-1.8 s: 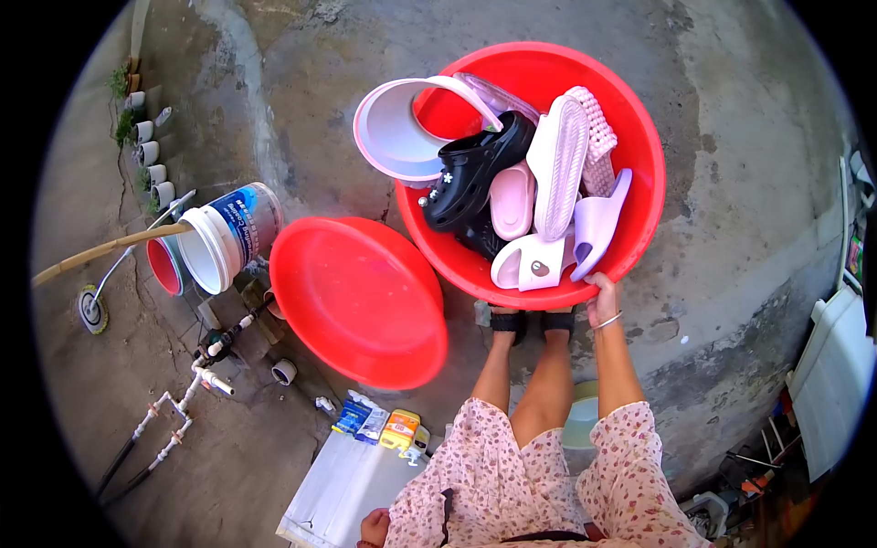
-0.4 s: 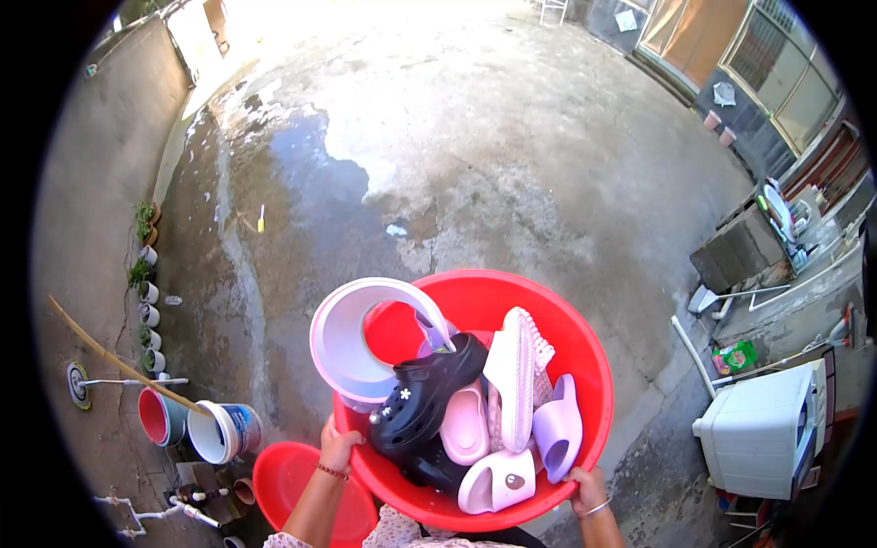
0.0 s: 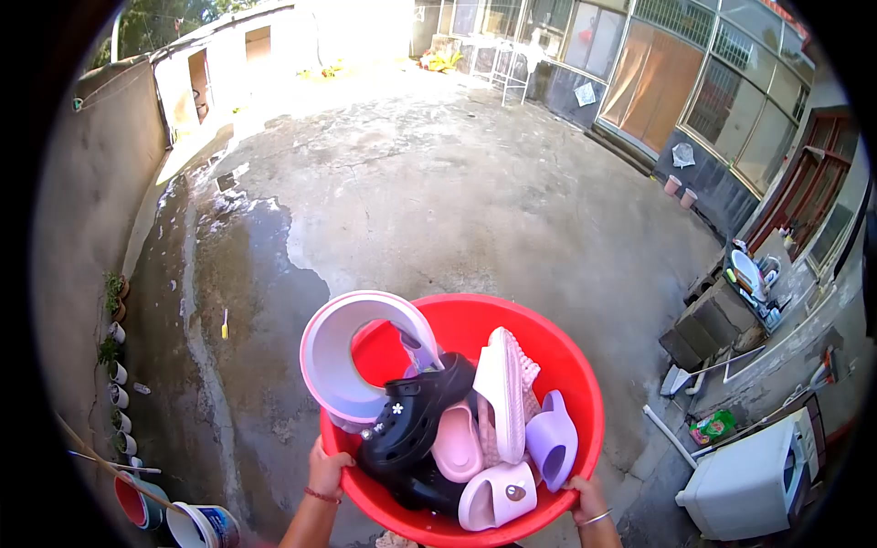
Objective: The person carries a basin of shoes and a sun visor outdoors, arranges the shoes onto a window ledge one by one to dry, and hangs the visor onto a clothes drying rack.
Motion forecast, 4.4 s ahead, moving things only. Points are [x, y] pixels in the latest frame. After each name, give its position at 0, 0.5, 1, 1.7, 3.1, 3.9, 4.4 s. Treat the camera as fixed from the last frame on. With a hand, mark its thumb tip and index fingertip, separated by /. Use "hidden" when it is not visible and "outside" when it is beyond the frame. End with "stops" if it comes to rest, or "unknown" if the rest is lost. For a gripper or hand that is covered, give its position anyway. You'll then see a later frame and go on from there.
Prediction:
red plastic basin: [463, 419] [443, 209] [445, 131] [404, 90] [430, 60] [441, 54] [444, 50]
white and pink sun visor: [349, 356] [362, 170] [397, 108] [372, 78] [414, 51] [430, 48] [433, 43]
black clog with charms: [417, 411] [407, 205] [425, 127] [391, 89] [422, 57] [435, 53] [439, 48]
black clog with charms: [425, 488] [416, 252] [424, 147] [394, 97] [420, 61] [433, 55] [438, 50]
pale pink slide with bear badge: [497, 496] [474, 253] [463, 147] [417, 96] [433, 62] [444, 55] [447, 51]
pale pink slide with bear badge: [502, 393] [465, 194] [463, 121] [415, 84] [436, 57] [447, 52] [448, 49]
small pink child's slide: [456, 441] [438, 222] [444, 135] [403, 92] [428, 60] [440, 54] [443, 50]
purple slide: [551, 440] [504, 216] [486, 130] [431, 88] [443, 60] [452, 53] [454, 50]
pink perforated slipper: [523, 367] [478, 180] [472, 114] [421, 80] [440, 56] [450, 51] [451, 48]
left hand: [352, 460]/[344, 433] [360, 243]/[353, 232] [392, 145]/[389, 141] [371, 98]/[369, 97] [408, 62]/[407, 62] [424, 56]/[425, 56] [429, 49]/[429, 50]
right hand: [566, 486]/[562, 473] [525, 248]/[521, 249] [499, 147]/[497, 149] [439, 95]/[439, 96] [445, 61]/[445, 62] [454, 54]/[454, 56] [456, 51]/[456, 52]

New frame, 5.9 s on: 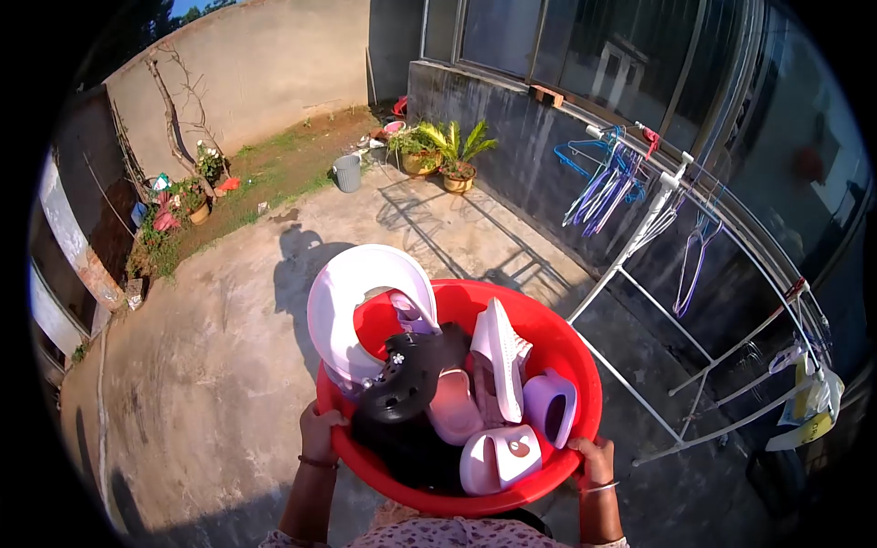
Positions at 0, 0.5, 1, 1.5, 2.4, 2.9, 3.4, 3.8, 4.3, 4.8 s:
red plastic basin: [459, 399] [395, 241] [387, 166] [374, 131] [400, 103] [404, 98] [407, 107] [409, 124] [411, 114] [412, 112]
white and pink sun visor: [356, 301] [312, 206] [337, 150] [323, 124] [371, 98] [388, 96] [392, 105] [383, 123] [394, 112] [396, 107]
black clog with charms: [410, 374] [362, 214] [365, 151] [357, 114] [390, 93] [395, 98] [401, 107] [399, 122] stops
black clog with charms: [415, 456] [363, 293] [363, 197] [356, 155] [387, 115] [395, 107] [398, 116] [396, 135] [399, 124] [400, 118]
pale pink slide with bear badge: [500, 459] [427, 264] [404, 173] [391, 135] [411, 103] [411, 97] [415, 108] [414, 128] [416, 116] [416, 116]
pale pink slide with bear badge: [500, 359] [417, 220] [406, 158] [382, 128] [408, 102] [414, 97] [417, 107] [416, 124] [420, 114] [420, 111]
small pink child's slide: [454, 406] [391, 258] [385, 181] [369, 144] [397, 111] [404, 106] [408, 115] [406, 134] [410, 123] [411, 120]
purple slide: [551, 406] [450, 214] [423, 145] [402, 114] [420, 92] [420, 89] [423, 101] [424, 118] [425, 107] [427, 110]
pink perforated slipper: hidden [431, 212] [417, 154] [391, 122] hidden hidden hidden [422, 119] [426, 110] [427, 111]
translucent purple slipper: hidden [304, 262] [326, 184] [320, 149] [365, 111] [382, 107] [387, 116] [382, 134] [385, 122] [390, 116]
left hand: [340, 421]/[340, 404] [314, 245]/[316, 239] [332, 161]/[333, 159] [337, 122]/[336, 123] [375, 95]/[374, 95] [382, 97]/[381, 98] [387, 106]/[386, 107] [385, 128]/[383, 130] [389, 114]/[388, 114] [390, 112]/[385, 111]
right hand: [574, 439]/[570, 432] [469, 223]/[468, 228] [433, 148]/[433, 152] [412, 112]/[414, 115] [426, 90]/[426, 92] [424, 90]/[425, 92] [428, 103]/[428, 104] [424, 115]/[426, 117] [427, 109]/[429, 110] [429, 111]/[431, 112]

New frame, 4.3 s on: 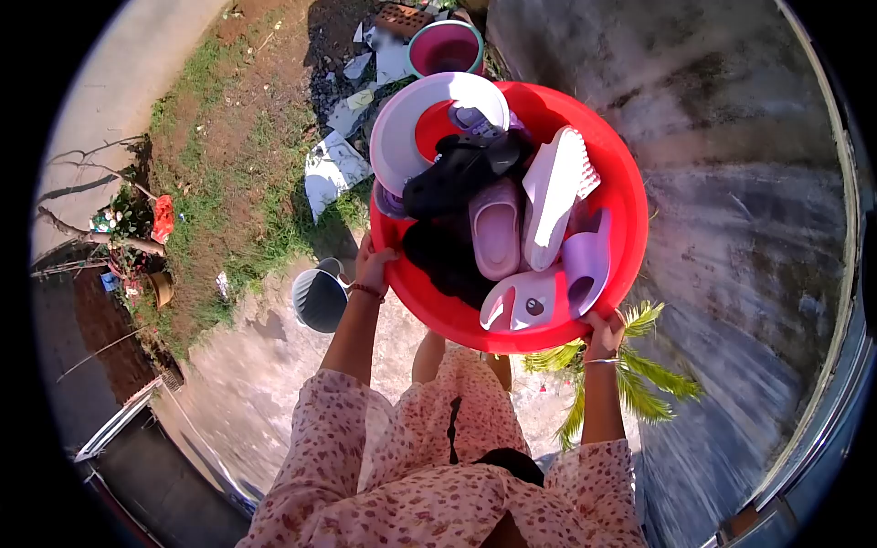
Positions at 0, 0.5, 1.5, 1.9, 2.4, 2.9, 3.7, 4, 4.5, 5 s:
white and pink sun visor: [425, 123] [427, 134] [450, 134] stops
black clog with charms: [465, 171] [472, 172] [550, 359] [578, 471] hidden hidden hidden hidden hidden hidden
black clog with charms: [445, 260] [450, 249] [449, 251] [449, 252] [449, 252] [449, 252] [449, 252] [452, 246] [460, 327] [649, 497]
pale pink slide with bear badge: [551, 197] [554, 192] [513, 186] stops
small pink child's slide: [496, 230] [501, 224] hidden hidden hidden hidden [501, 250] stops
translucent purple slipper: [389, 201] [401, 199] [422, 201] [430, 202] stops
left hand: [395, 254]/[388, 228] [394, 229]/[369, 207] [453, 403]/[477, 363] [520, 445]/[553, 455] [376, 351]/[394, 343] [316, 338]/[324, 335] [439, 244]/[436, 257] [457, 236]/[430, 254] [468, 349]/[443, 340] outside
right hand: [587, 313]/[592, 302] [591, 310]/[597, 305] [615, 469]/[671, 464] [663, 485]/[689, 473] unknown

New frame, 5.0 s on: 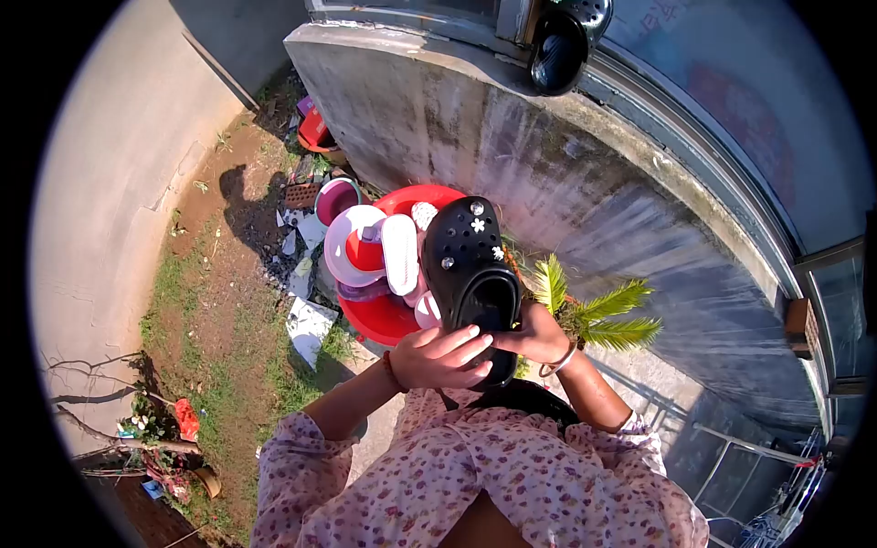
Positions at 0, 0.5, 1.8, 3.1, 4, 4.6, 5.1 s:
black clog with charms: [471, 288] [647, 71] [633, 68] stops
pale pink slide with bear badge: [428, 312] [428, 312] [439, 301] [489, 297] [698, 115] [725, 142] [724, 148]
pale pink slide with bear badge: [400, 253] [400, 253] [400, 253] [401, 249] [374, 291] [527, 228] [597, 223]
left hand: [469, 362]/[482, 364] [382, 370]/[366, 351] [424, 313]/[416, 312] [421, 268]/[383, 252] [361, 323]/[381, 300] [499, 243]/[523, 234] [566, 245]/[597, 240]
right hand: [489, 339]/[487, 313] [629, 105]/[642, 101] [452, 296]/[456, 282] [508, 320]/[514, 309] [704, 142]/[704, 145] [733, 166]/[732, 170] [703, 208]/[702, 204]

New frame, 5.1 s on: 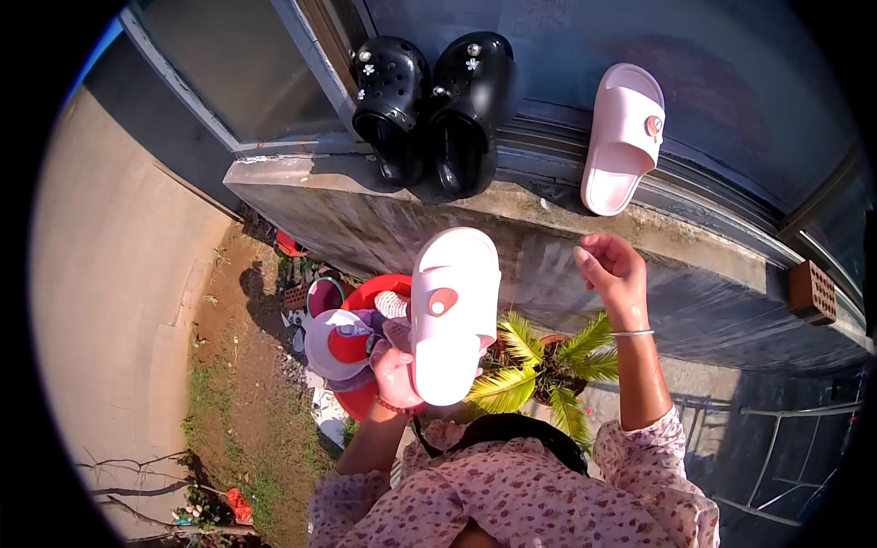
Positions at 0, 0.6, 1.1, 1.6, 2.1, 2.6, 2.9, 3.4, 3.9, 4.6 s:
pale pink slide with bear badge: [454, 315] [469, 268] [546, 121] [552, 137] stops
small pink child's slide: [379, 366] [379, 366] [379, 366] [379, 366] [385, 363] [369, 355] [391, 346] [647, 234] [681, 170] [640, 206]
left hand: [403, 357]/[456, 333] [421, 334]/[448, 293] [401, 363]/[421, 344] [363, 392]/[377, 382] [389, 384]/[387, 389] [373, 381]/[377, 379] [387, 391]/[388, 377] [421, 395]/[426, 383] [396, 395]/[404, 391] [373, 399]/[375, 399]
right hand: [579, 254]/[584, 244] [490, 312]/[501, 320] [558, 158]/[571, 173] [546, 188]/[565, 179] [464, 387]/[466, 380] [436, 389]/[438, 382] [401, 390]/[414, 376] [620, 289]/[623, 291] [674, 216]/[676, 224] [530, 334]/[535, 326]

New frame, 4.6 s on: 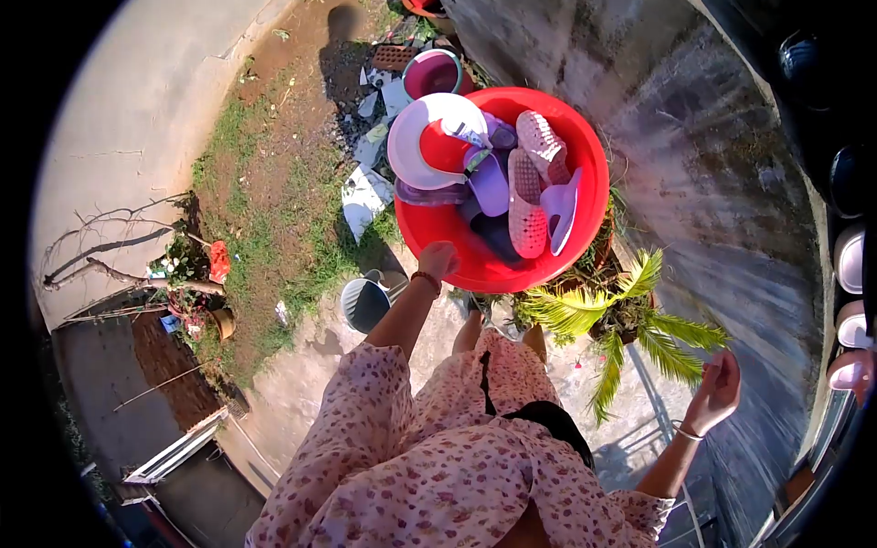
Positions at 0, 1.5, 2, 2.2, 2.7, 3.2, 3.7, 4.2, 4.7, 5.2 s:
small pink child's slide: hidden hidden hidden hidden hidden hidden hidden [519, 143] [527, 148] [541, 163]
purple slide: [560, 210] [560, 210] [560, 210] [560, 210] [551, 212] [505, 255] [437, 258] [406, 223] [411, 231] [416, 232]
purple slide: [486, 182] [486, 182] [485, 179] [479, 187] [462, 229] [427, 191] [406, 211] [368, 195] [376, 207] [381, 210]
pink perforated slipper: [541, 145] [541, 145] [541, 145] [541, 145] [541, 145] [541, 145] [541, 145] [460, 199] [467, 203] [467, 203]
pink perforated slipper: [526, 204] [526, 204] [526, 204] [526, 204] [526, 204] [526, 204] [507, 193] [465, 181] [456, 139] [456, 139]
left hand: [452, 244]/[453, 243] [482, 207]/[472, 205] [486, 198]/[484, 207] [473, 202]/[472, 212] [446, 277]/[457, 270] [413, 268]/[427, 243] [382, 270]/[393, 253] [347, 247]/[363, 235] [358, 256]/[369, 244] [364, 257]/[375, 245]
right hand: [720, 358]/[725, 350] [604, 349]/[604, 345] [535, 264]/[571, 243] [542, 241]/[569, 231] [535, 233]/[555, 213] [533, 267]/[540, 237] [512, 177]/[522, 161] [486, 186]/[489, 177] [525, 147]/[527, 158] [537, 173]/[565, 153]

